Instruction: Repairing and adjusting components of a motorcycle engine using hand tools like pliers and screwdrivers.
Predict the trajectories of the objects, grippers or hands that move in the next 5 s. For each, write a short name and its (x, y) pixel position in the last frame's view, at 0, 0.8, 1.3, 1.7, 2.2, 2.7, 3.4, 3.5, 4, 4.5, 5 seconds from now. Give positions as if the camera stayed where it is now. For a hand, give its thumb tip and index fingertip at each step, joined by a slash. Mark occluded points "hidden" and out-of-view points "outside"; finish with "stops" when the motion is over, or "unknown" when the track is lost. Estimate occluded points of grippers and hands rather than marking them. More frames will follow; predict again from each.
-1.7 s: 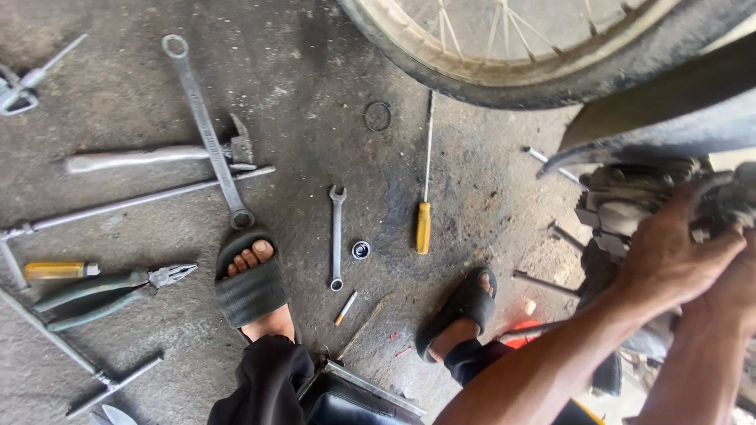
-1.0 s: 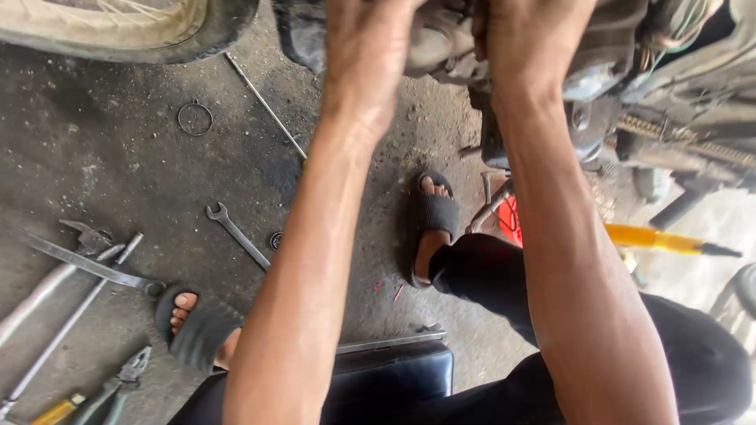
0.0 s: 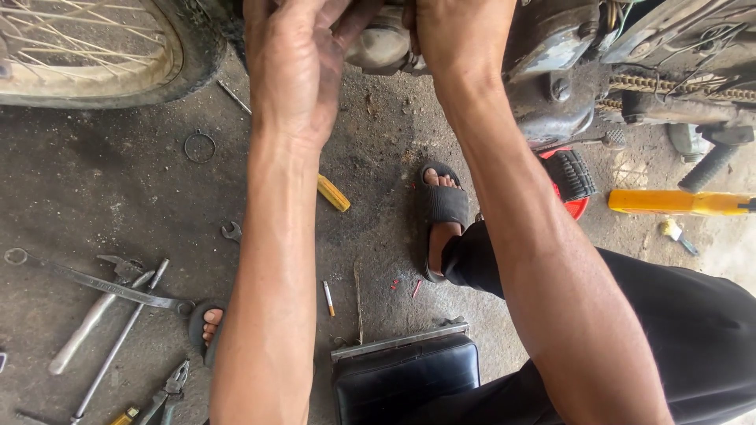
left hand: outside outside outside outside outside outside outside outside outside (299, 13)/outside (167, 249)/(161, 243)
right hand: outside outside outside outside outside outside outside outside (456, 31)/(459, 21) (377, 160)/(383, 152) (306, 265)/(294, 239)

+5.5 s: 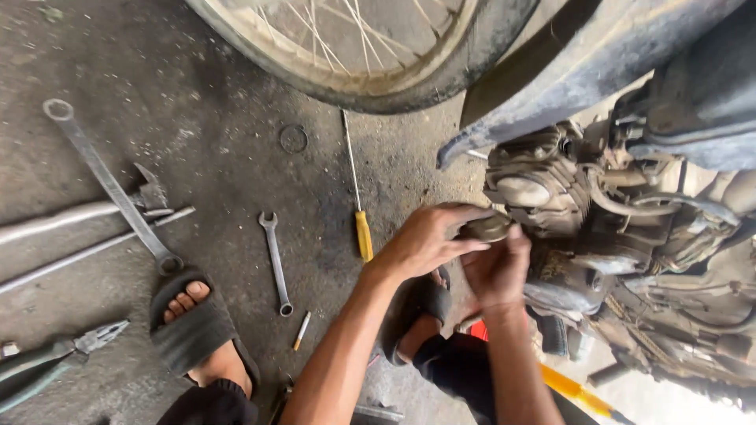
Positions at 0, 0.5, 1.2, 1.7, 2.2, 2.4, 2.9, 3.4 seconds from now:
small round metal carburetor bowl: (488, 228) (575, 170) (586, 158) (599, 161) (577, 143) hidden hidden hidden
left hand: (487, 245)/(497, 210) (560, 175)/(563, 151) (558, 171)/(568, 138) (565, 174)/(573, 143) (588, 173)/(574, 141) (588, 162)/(575, 152) unknown
right hand: (516, 226)/(481, 213) (517, 281)/(501, 266) (492, 292)/(475, 280) (513, 251)/(500, 238) (453, 227)/(450, 221) (482, 204)/(466, 190) (487, 177)/(483, 172) (434, 197)/(443, 190)

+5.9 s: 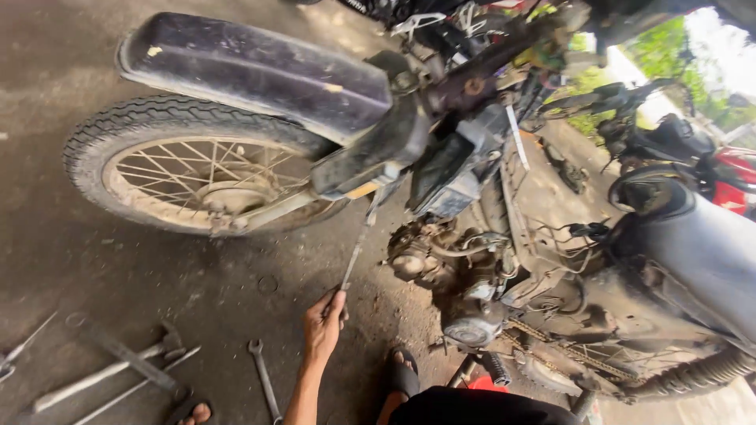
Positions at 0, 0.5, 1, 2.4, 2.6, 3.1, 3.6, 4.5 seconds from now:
long yellow-handled screwdriver: (346, 279) (350, 303) (353, 329) (368, 251) (371, 240) (378, 239) (383, 242) (384, 241)
left hand: (340, 296)/(350, 289) (333, 300)/(340, 299) (327, 315)/(335, 315) (339, 239)/(346, 243) (340, 227)/(343, 238) (351, 227)/(350, 239) stops
right hand: (749, 188)/(728, 175) (421, 297)/(415, 288) (410, 253)/(404, 246) (422, 215)/(416, 210) (425, 223)/(422, 221) (440, 224)/(441, 226) (423, 218)/(422, 221) (416, 211)/(413, 216)

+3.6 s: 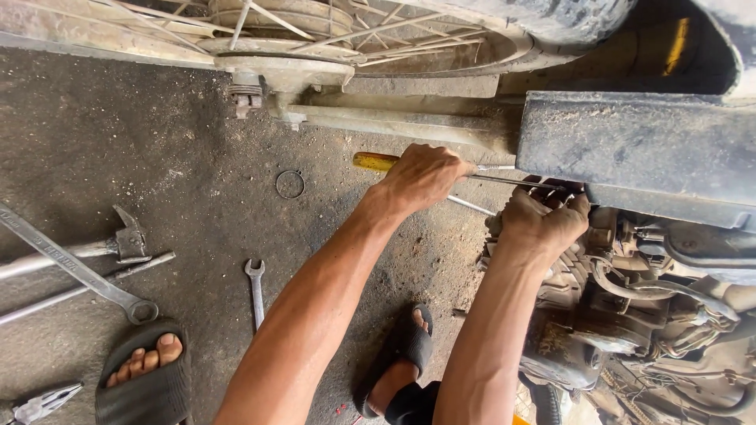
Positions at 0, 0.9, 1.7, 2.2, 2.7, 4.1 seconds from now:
long yellow-handled screwdriver: (463, 174) (465, 174) (469, 173) (470, 174) (470, 175) (491, 198)
left hand: (460, 171)/(450, 183) (459, 167)/(453, 182) (465, 166)/(452, 183) (468, 165)/(455, 182) (470, 174)/(462, 187) (485, 199)/(476, 216)
right hand: (578, 194)/(565, 193) (586, 187)/(569, 187) (586, 188)/(566, 186) (588, 198)/(567, 193) (584, 193)/(561, 195) (610, 264)/(590, 231)

